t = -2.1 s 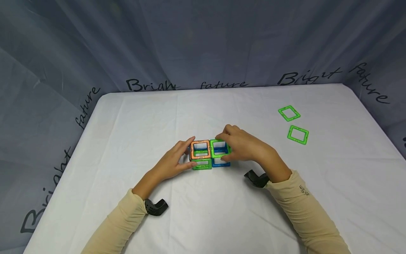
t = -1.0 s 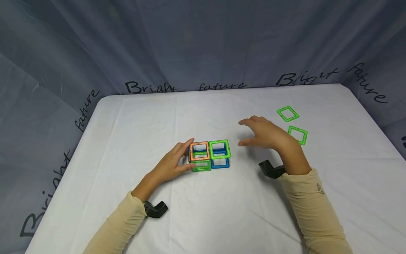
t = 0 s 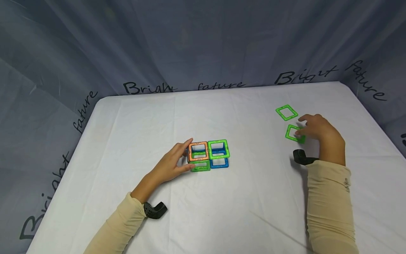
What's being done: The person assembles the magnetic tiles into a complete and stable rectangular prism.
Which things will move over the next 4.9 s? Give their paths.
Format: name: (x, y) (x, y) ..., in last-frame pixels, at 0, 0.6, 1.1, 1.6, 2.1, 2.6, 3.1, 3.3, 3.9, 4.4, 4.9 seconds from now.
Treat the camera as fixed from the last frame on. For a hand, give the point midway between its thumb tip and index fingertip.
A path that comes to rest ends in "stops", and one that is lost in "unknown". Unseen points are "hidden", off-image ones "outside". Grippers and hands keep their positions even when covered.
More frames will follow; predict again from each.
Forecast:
green square magnetic tile: (295, 133) (295, 133) (295, 134) (288, 131) (282, 131) (273, 132) (258, 141) (253, 149) (236, 161) (225, 167) (220, 168)
right hand: (304, 127) (306, 130) (305, 130) (299, 124) (291, 124) (281, 127) (267, 137) (261, 143) (246, 157) (235, 165) (230, 168)

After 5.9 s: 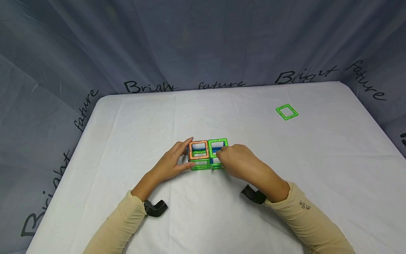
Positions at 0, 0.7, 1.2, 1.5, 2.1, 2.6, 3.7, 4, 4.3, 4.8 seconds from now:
right hand: (229, 162) (229, 158) (230, 157) (230, 158) (234, 157) (246, 135) (284, 113) (289, 111) (288, 112) (287, 116)

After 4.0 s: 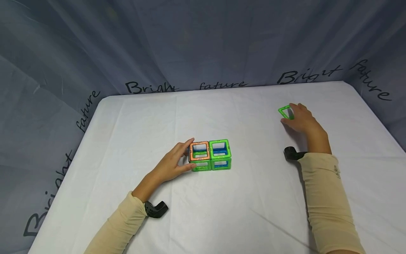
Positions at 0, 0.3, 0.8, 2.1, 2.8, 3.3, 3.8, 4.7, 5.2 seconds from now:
green square magnetic tile: (288, 112) (285, 113) (283, 117) (269, 123) (243, 139) (235, 149) (233, 150) (231, 152) (230, 153)
right hand: (292, 111) (291, 112) (290, 116) (270, 124) (247, 142) (236, 147) (235, 149) (231, 151) (230, 152)

